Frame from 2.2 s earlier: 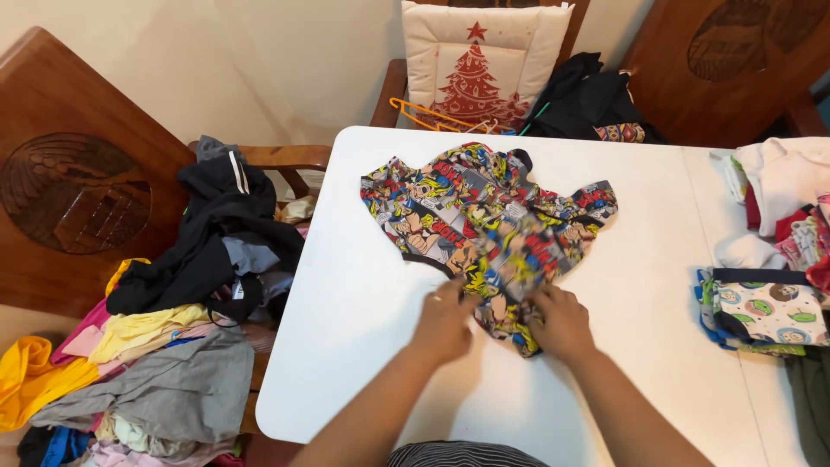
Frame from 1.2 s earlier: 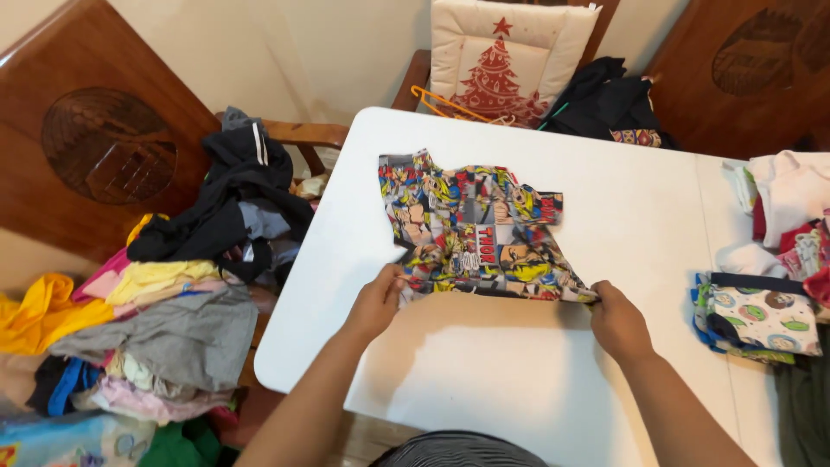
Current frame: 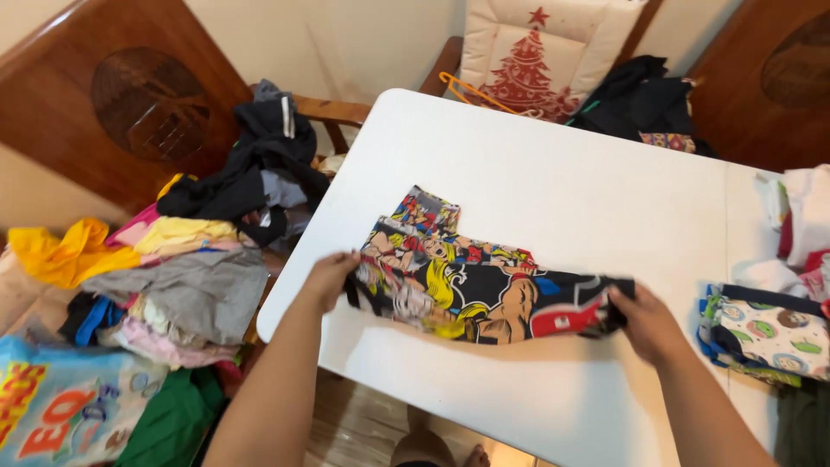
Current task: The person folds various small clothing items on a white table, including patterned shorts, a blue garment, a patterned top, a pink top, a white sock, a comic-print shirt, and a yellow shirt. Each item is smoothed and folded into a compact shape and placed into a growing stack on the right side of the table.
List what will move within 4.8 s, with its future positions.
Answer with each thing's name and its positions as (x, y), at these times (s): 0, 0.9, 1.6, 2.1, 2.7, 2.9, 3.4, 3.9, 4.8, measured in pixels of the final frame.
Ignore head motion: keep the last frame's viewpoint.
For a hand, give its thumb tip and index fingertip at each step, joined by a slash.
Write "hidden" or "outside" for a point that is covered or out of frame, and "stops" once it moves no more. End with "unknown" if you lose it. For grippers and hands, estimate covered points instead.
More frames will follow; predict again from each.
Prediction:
comic-print shirt: (473, 288) (489, 264) (486, 295) (476, 302) (473, 307) (450, 300) (436, 296) (394, 288) (422, 254)
left hand: (357, 255)/(362, 261) (359, 269)/(368, 265) (418, 194)/(396, 185) (364, 251)/(373, 247) (409, 299)/(409, 268) (400, 282)/(396, 257) (381, 267)/(383, 254) (368, 268)/(374, 268) (366, 232)/(404, 248)
right hand: (614, 289)/(605, 284) (628, 327)/(615, 311) (608, 267)/(607, 238) (615, 306)/(613, 299) (592, 320)/(623, 328) (551, 296)/(573, 290) (510, 324)/(532, 329) (400, 302)/(414, 293) (425, 307)/(403, 286)

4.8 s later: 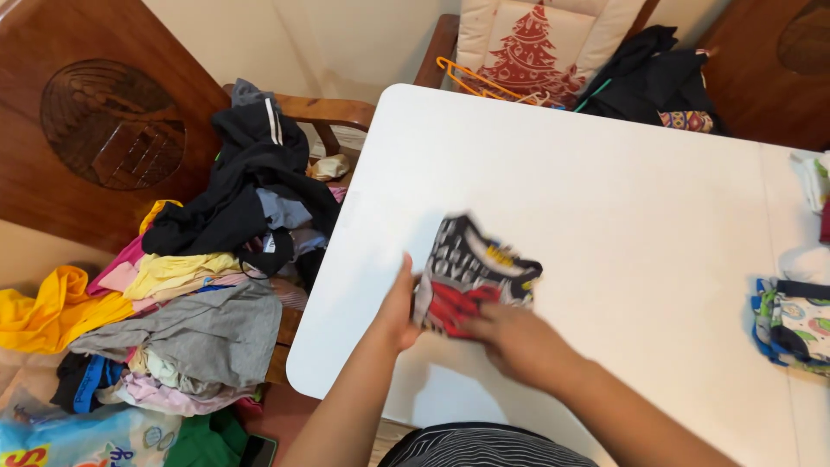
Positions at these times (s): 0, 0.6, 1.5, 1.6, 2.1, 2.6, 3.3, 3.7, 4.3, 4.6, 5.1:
comic-print shirt: (475, 278) (476, 304) outside outside outside hidden hidden hidden hidden hidden hidden
yellow shorts: (179, 274) (179, 274) (179, 274) (179, 274) (179, 274) (179, 274) (179, 274) (179, 274) (179, 274) (177, 259) (92, 219)
bunch of gray and beige clothes: (201, 331) (201, 331) (201, 331) (201, 331) (201, 331) (201, 331) (201, 331) (201, 331) (239, 315) (215, 316) (40, 265)
left hand: (405, 256)/(445, 267) (454, 284)/(445, 286) outside outside outside (816, 347)/(749, 288) (418, 388)/(366, 364) (312, 334)/(277, 319) (214, 305)/(178, 320) (203, 294)/(203, 294) (80, 231)/(86, 226)
right hand: (492, 342)/(464, 320) (504, 309)/(514, 296) outside outside outside outside (419, 392)/(406, 354) (315, 337)/(299, 309) (228, 293)/(210, 242) (226, 279)/(216, 261) (130, 255)/(122, 231)

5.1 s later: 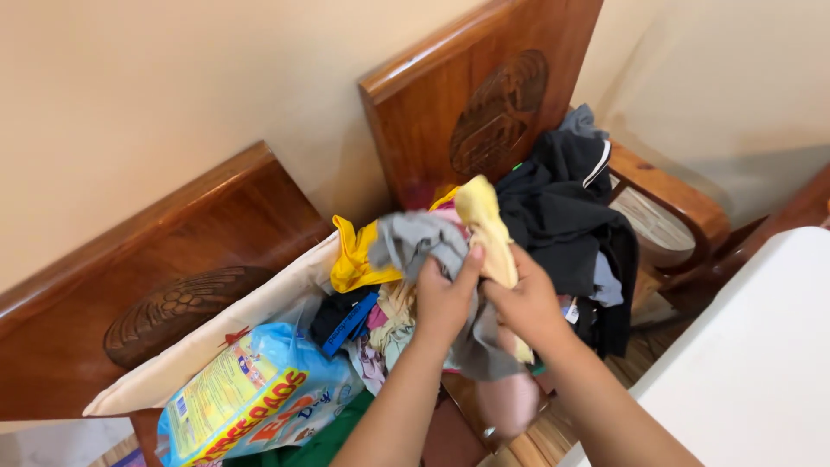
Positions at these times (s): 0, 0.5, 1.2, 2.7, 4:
yellow shorts: (488, 240) (760, 110) outside outside outside
bunch of gray and beige clothes: (444, 272) (623, 151) outside outside outside
left hand: (478, 250)/(468, 237) (783, 179)/(720, 123) outside outside outside
right hand: (485, 285)/(482, 252) (707, 235)/(723, 137) outside outside outside

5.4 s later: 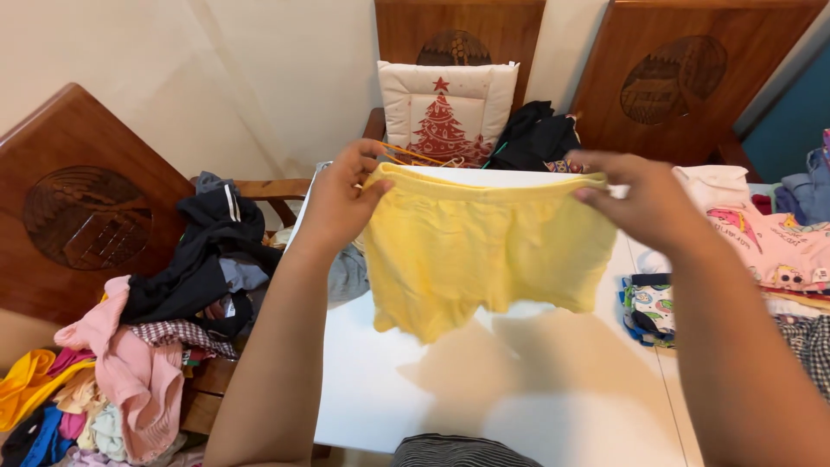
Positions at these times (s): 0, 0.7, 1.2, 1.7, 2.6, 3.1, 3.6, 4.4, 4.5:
yellow shorts: (482, 249) (484, 316) (486, 324) (476, 317) (486, 325) (477, 326) (483, 325) (497, 294) (491, 290)
left hand: (393, 184)/(382, 160) (520, 429)/(526, 417) (447, 363)/(431, 353) (433, 261)/(424, 258) (487, 254)/(484, 228) (383, 342)/(370, 316) (383, 424)/(393, 411) (453, 261)/(465, 246) (451, 249)/(469, 237)
right hand: (575, 196)/(574, 168) (598, 323)/(587, 301) (544, 359)/(534, 331) (516, 315)/(538, 292) (521, 303)/(546, 281) (501, 354)/(511, 319) (533, 437)/(524, 412) (557, 313)/(572, 302) (554, 317)/(562, 303)

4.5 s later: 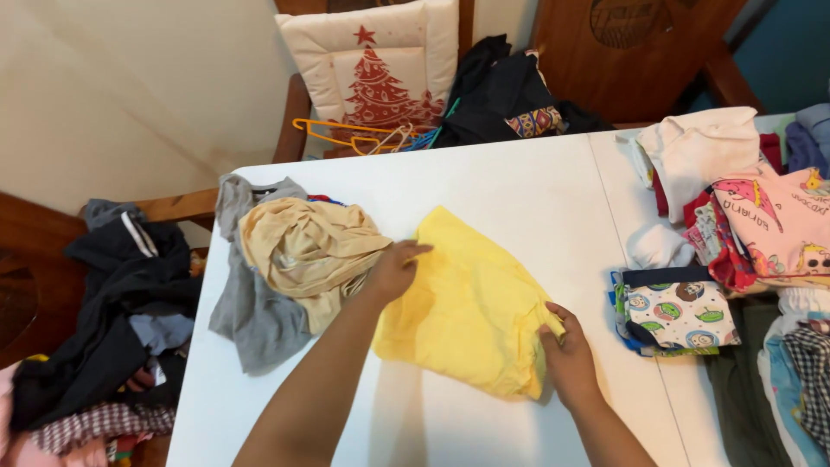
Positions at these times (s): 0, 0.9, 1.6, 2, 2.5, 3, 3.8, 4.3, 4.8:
yellow shorts: (464, 306) (466, 363) (456, 353) (449, 353) (454, 347) (459, 348) (456, 277) (453, 355) (450, 348)
left hand: (411, 263)/(429, 245) (382, 337)/(375, 333) (380, 408)/(370, 413) (360, 398)/(344, 400) (414, 369)/(399, 334) (403, 305)/(388, 278) (357, 345)/(362, 333) (397, 417)/(401, 396) (387, 323)/(372, 304)
right hand: (540, 329)/(548, 307) (544, 330)/(558, 317) (416, 385)/(405, 351) (415, 380)/(408, 344) (469, 337)/(474, 300) (496, 331)/(500, 296) (585, 324)/(582, 314) (489, 384)/(473, 368) (440, 340)/(444, 304)

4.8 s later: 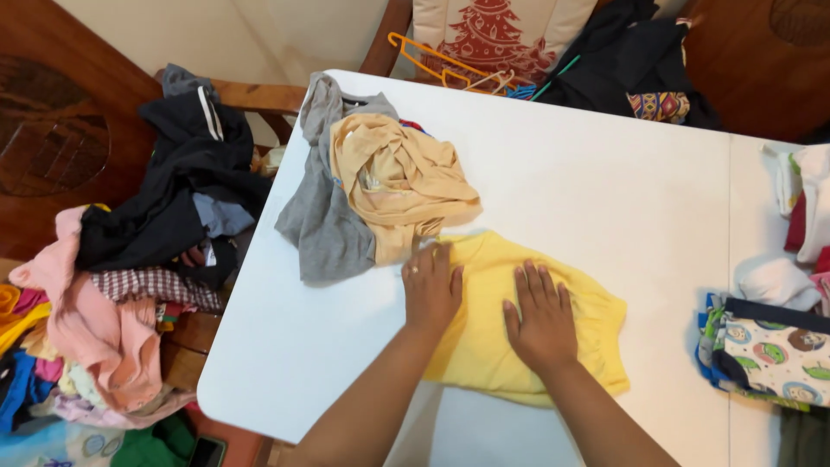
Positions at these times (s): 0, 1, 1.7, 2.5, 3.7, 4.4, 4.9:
yellow shorts: (516, 319) (518, 324) (517, 322) (516, 326) (517, 330) (526, 379) (536, 384)
left hand: (459, 273)/(450, 249) (480, 260)/(469, 265) (454, 220)/(451, 218) (458, 250)/(459, 236) (455, 349)/(440, 323) (479, 357)/(483, 348) (478, 356)/(493, 341)
right hand: (507, 308)/(520, 274) (509, 306)/(523, 272) (510, 307)/(524, 273) (599, 328)/(606, 304) (459, 405)/(459, 363) (566, 426)/(556, 413) (582, 422)/(619, 398)

